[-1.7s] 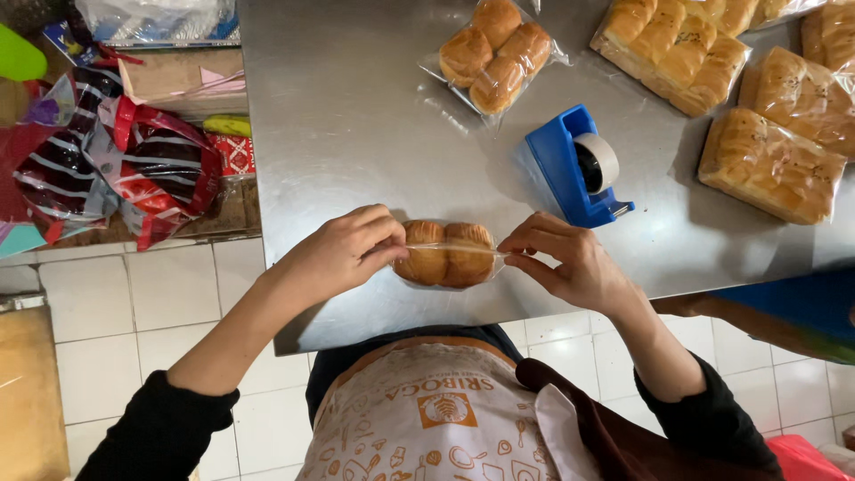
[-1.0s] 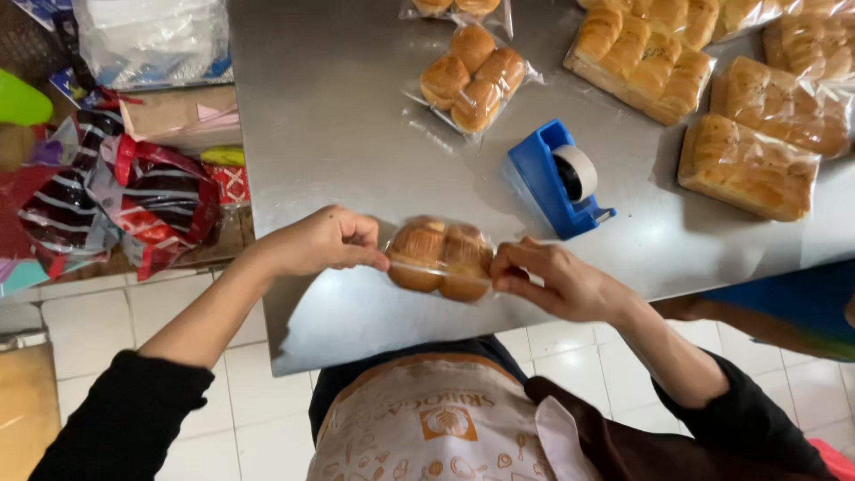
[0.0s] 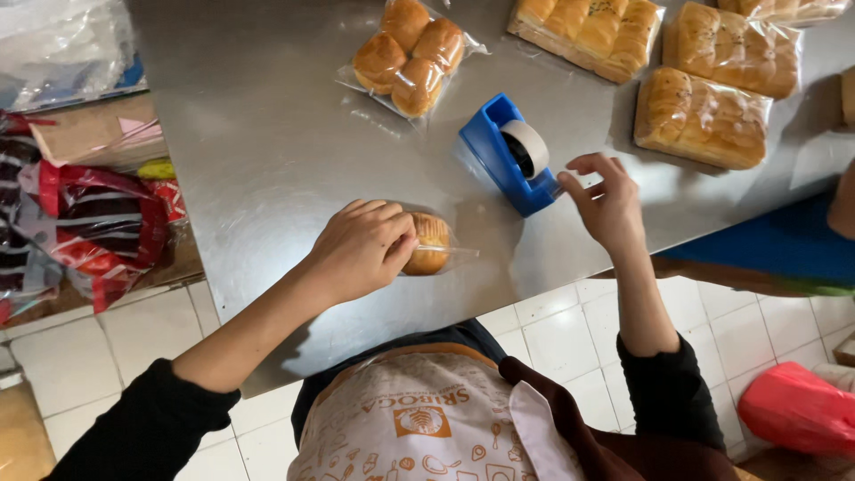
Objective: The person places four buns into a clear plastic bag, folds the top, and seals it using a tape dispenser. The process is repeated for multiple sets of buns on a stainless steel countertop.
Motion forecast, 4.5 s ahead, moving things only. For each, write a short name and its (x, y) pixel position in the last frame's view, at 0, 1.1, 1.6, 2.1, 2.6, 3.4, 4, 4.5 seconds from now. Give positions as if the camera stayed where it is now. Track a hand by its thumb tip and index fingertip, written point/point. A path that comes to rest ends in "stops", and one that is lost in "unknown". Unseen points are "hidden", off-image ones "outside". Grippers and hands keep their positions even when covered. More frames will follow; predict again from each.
clear bag of four buns: (417, 243) (421, 243) (420, 238) (420, 234) (424, 230) (415, 243) (429, 244) (434, 232)
left hand: (411, 238)/(397, 249) (416, 234)/(402, 244) (415, 231)/(403, 241) (393, 225)/(381, 230) (396, 221)/(383, 231) (388, 234)/(381, 242) (383, 232)/(373, 239) (383, 211)/(389, 184)
right hand: (561, 176)/(572, 167) (426, 250)/(402, 177) (458, 242)/(467, 246) (503, 221)/(507, 235) (560, 210)/(556, 215) (473, 219)/(481, 229) (486, 249)/(501, 270) (584, 187)/(581, 194)

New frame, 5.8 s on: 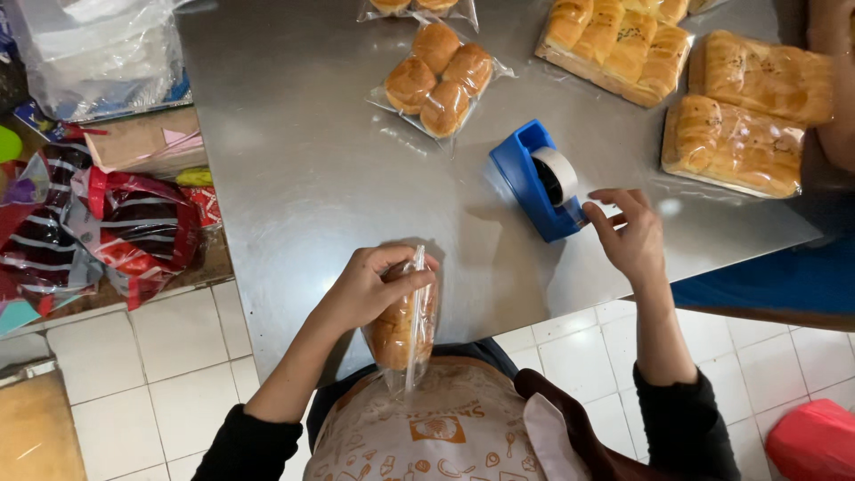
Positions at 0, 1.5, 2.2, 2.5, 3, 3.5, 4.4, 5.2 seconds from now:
clear bag of four buns: (403, 321) (440, 337) (443, 345) (413, 326) (400, 319) (413, 314) (438, 322) (444, 334)
left hand: (439, 280)/(427, 283) (472, 299)/(468, 290) (480, 317)/(475, 299) (418, 290)/(415, 276) (430, 283)/(433, 238) (453, 265)/(438, 273) (464, 326)/(466, 281) (469, 353)/(469, 309)
right hand: (585, 205)/(593, 196) (477, 275)/(475, 277) (468, 297)/(461, 284) (483, 317)/(474, 305) (478, 240)/(448, 266) (579, 224)/(583, 212) (469, 273)/(469, 259) (482, 288)/(473, 286)

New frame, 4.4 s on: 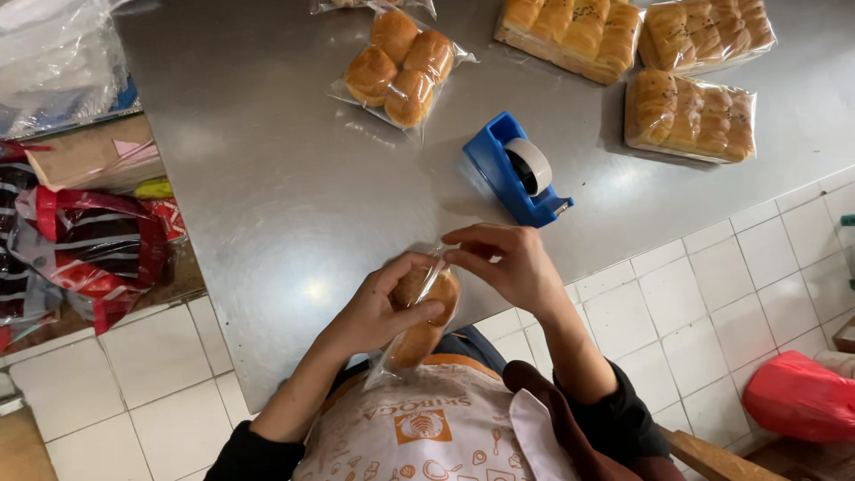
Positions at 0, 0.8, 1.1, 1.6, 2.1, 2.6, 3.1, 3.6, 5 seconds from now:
clear bag of four buns: (419, 310) (426, 319) (418, 313) (371, 249) (253, 125) (227, 79) stops
clear bag of four buns: hidden hidden hidden outside outside outside (366, 297) (354, 269) (363, 189)
left hand: (445, 310)/(443, 265) (451, 336)/(448, 293) (444, 321)/(433, 277) (336, 226)/(299, 162) (283, 162)/(250, 104) (176, 81)/(182, 66) (312, 269)/(303, 251) (287, 197)/(285, 194) (338, 285)/(321, 295)
right hand: (445, 257)/(444, 242) (458, 270)/(449, 269) (499, 251)/(487, 268) (443, 201)/(447, 172) outside outside (397, 182)/(402, 154) (364, 177)/(363, 173) (419, 265)/(432, 268)

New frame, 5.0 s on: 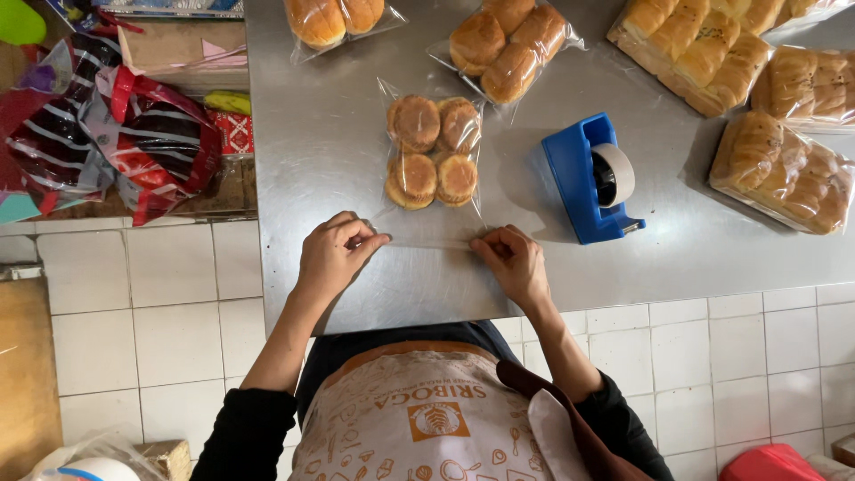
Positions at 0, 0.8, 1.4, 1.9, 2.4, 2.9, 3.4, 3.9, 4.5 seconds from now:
clear bag of four buns: (433, 152) (433, 169) (436, 170) (433, 168) (433, 173) (428, 155) (431, 196) (430, 210) (443, 216)
left hand: (389, 239)/(369, 244) (376, 254)/(381, 255) (382, 247)/(363, 249) (379, 243)/(376, 241) (381, 241)/(386, 244) (379, 225)/(386, 233) (382, 281)/(377, 257) (375, 265)/(377, 265) (374, 236)/(374, 232)
right hand: (472, 242)/(483, 250) (468, 262)/(456, 258) (461, 254)/(482, 259) (464, 250)/(469, 248) (477, 251)/(471, 252) (488, 231)/(489, 233) (488, 273)/(494, 265) (483, 275)/(483, 276) (523, 245)/(519, 245)

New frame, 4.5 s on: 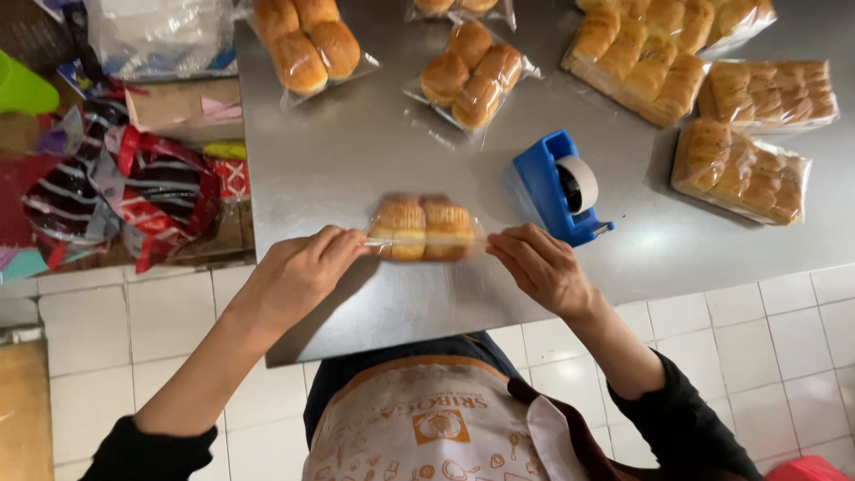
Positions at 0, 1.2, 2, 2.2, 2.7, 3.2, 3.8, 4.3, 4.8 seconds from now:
clear bag of four buns: (423, 230) (432, 230) (443, 242) (442, 233) (463, 244) (471, 237) stops
left hand: (357, 247)/(357, 243) (375, 267)/(373, 259) (397, 232)/(372, 242) (393, 230)/(377, 242) (463, 240)/(453, 241) (466, 230)/(451, 235) (467, 229)/(451, 237) (468, 227)/(455, 234) (441, 215)/(429, 222)
right hand: (491, 244)/(488, 245) (495, 275)/(499, 273) (502, 262)/(511, 266) (497, 260)/(502, 269) (503, 244)/(503, 264) (598, 215)/(600, 215) (522, 253)/(534, 175) (528, 225)/(512, 225) (530, 224)/(537, 257)

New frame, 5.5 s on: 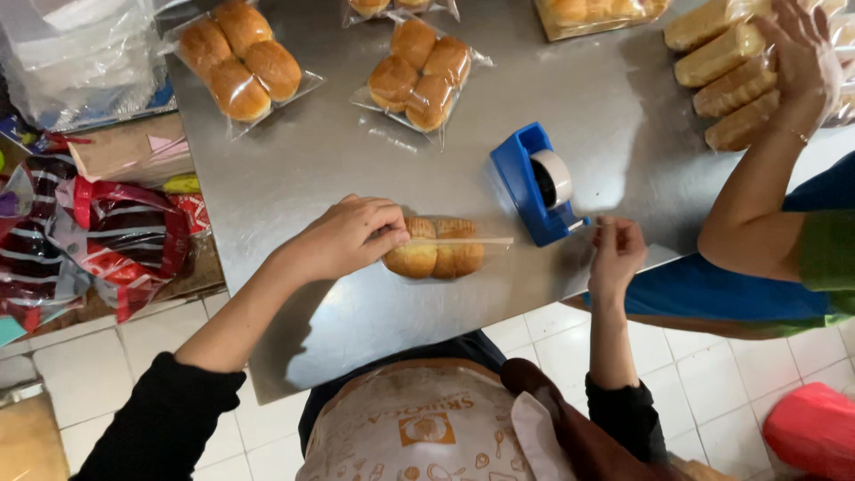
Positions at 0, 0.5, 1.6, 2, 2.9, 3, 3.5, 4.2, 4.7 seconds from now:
clear bag of four buns: (433, 249) (431, 262) (428, 267) (425, 256) (443, 258) (440, 256) (443, 278) (391, 294) (433, 313)
left hand: (405, 239)/(391, 244) (401, 255)/(388, 263) (404, 251)/(392, 255) (408, 244)/(382, 242) (398, 217)/(364, 248) (396, 213)/(363, 245) (403, 221)/(374, 258) (410, 231)/(427, 238) (469, 250)/(471, 246)
right hand: (606, 216)/(603, 223) (455, 195)/(448, 164) (477, 260)/(488, 260) (496, 234)/(500, 260) (589, 217)/(587, 224) (595, 229)/(584, 247) (411, 261)/(397, 178) (570, 219)/(570, 221) (612, 226)/(609, 225)

